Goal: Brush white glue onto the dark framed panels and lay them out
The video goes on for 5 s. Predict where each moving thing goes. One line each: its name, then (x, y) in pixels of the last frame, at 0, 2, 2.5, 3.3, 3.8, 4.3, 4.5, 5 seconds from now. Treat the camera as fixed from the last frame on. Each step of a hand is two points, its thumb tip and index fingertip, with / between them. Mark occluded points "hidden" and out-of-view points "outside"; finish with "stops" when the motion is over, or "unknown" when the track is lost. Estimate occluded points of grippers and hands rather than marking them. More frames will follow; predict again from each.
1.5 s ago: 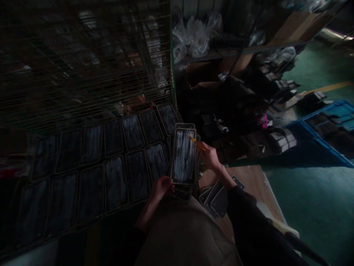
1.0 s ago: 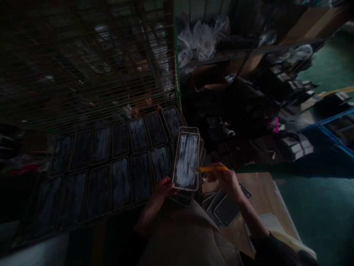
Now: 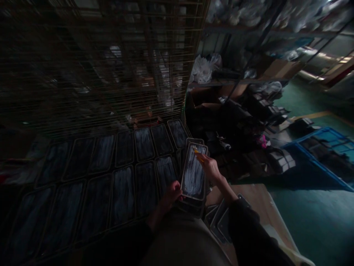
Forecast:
orange-handled glue brush: (200, 156) hidden hidden (210, 167) (209, 168) (204, 203) (200, 186) (197, 160)
dark framed panel: (195, 171) (27, 156) (33, 164) (49, 165) stops
dark framed panel: (151, 165) (151, 165) (151, 165) (184, 180) (193, 179) (193, 175) stops
left hand: (184, 191)/(180, 189) outside outside/(1, 192) (176, 198)/(173, 198) (183, 196)/(178, 201) (184, 195)/(180, 200) (184, 196)/(179, 200) (183, 197)/(179, 201)

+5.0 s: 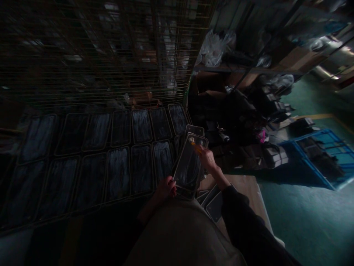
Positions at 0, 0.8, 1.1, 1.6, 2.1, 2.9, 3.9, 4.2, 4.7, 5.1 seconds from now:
orange-handled glue brush: (196, 147) (207, 151) (203, 149) (207, 147) (201, 184) (193, 178) (205, 153) (210, 144) (208, 153) (226, 161)
dark framed panel: (190, 163) (191, 162) (192, 163) (192, 163) (194, 161) (193, 161) (194, 163) (194, 162) (195, 162) (198, 162)
left hand: (178, 181)/(174, 184) (177, 181)/(173, 185) (177, 182)/(174, 185) (177, 182)/(174, 185) (178, 182)/(174, 185) (177, 182)/(174, 185) (179, 182)/(174, 186) (179, 182)/(175, 186) (180, 182)/(175, 185) (182, 180)/(181, 179)
right hand: (197, 150)/(194, 147) (209, 153)/(206, 151) (203, 154)/(199, 150) (207, 151)/(203, 147) (205, 181)/(199, 181) (198, 179)/(192, 178) (208, 155)/(204, 152) (209, 147)/(205, 143) (208, 157)/(205, 153) (225, 167)/(222, 160)

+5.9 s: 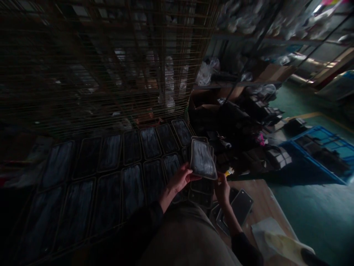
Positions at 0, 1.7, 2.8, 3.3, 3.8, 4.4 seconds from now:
orange-handled glue brush: (226, 174) hidden hidden hidden (226, 183) (230, 191)
dark framed panel: (203, 158) (82, 153) (82, 155) (82, 155) (82, 155) hidden
dark framed panel: (201, 185) (201, 185) (201, 185) (201, 185) (201, 185) (208, 164)
left hand: (193, 171)/(194, 167) (65, 169)/(57, 172) unknown

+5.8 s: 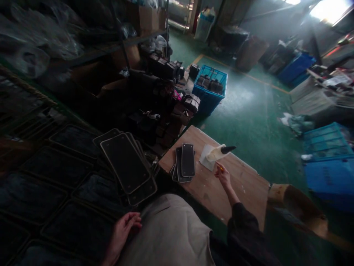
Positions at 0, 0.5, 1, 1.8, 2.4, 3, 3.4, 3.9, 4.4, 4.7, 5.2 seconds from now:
orange-handled glue brush: (218, 166) (215, 157) (215, 156) (218, 157) (219, 162) (200, 151) (141, 141) (116, 136) (117, 139) (122, 147) (130, 171)
left hand: (139, 215)/(139, 215) (150, 203)/(148, 214) (156, 203)/(149, 211) (151, 206)/(145, 213) (146, 209)/(141, 215) (125, 196)/(125, 199) (127, 188)/(126, 194) stops
right hand: (217, 167)/(216, 163) (217, 154)/(215, 156) (214, 155)/(212, 155) (220, 155)/(217, 157) (222, 159)/(220, 160) (204, 151)/(202, 151) (144, 141)/(142, 139) (117, 139)/(115, 137) (119, 141)/(116, 139) (124, 148)/(120, 147) (129, 167)/(129, 169)

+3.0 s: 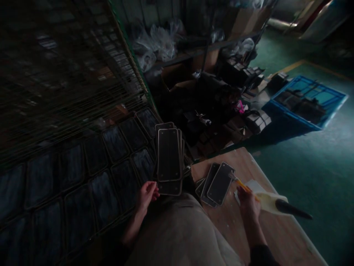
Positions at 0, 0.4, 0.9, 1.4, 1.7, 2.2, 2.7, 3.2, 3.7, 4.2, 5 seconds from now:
orange-handled glue brush: (243, 187) (188, 147) (172, 132) (171, 135) (172, 143) (169, 168) (162, 135) (161, 137) (163, 176) (166, 145) (176, 134)
left hand: (157, 183)/(156, 185) (160, 176)/(157, 180) stops
right hand: (250, 190)/(247, 189) (191, 148)/(190, 145) (172, 135)/(171, 132) (172, 137)/(171, 135) (173, 145)/(170, 142) (170, 165)/(169, 165) (165, 139)/(163, 137) (160, 140)/(159, 137) (165, 178)/(163, 176) (169, 149)/(167, 147) (176, 137)/(174, 135)

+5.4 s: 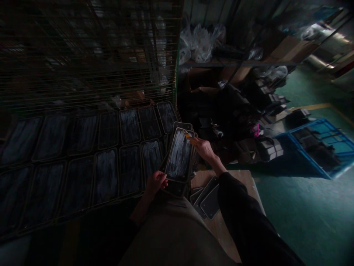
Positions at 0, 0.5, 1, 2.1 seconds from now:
orange-handled glue brush: (191, 138) (196, 144) (191, 178) (210, 165)
right hand: (192, 144)/(188, 140) (197, 149)/(192, 145) (195, 185)/(189, 181) (207, 173)/(205, 165)

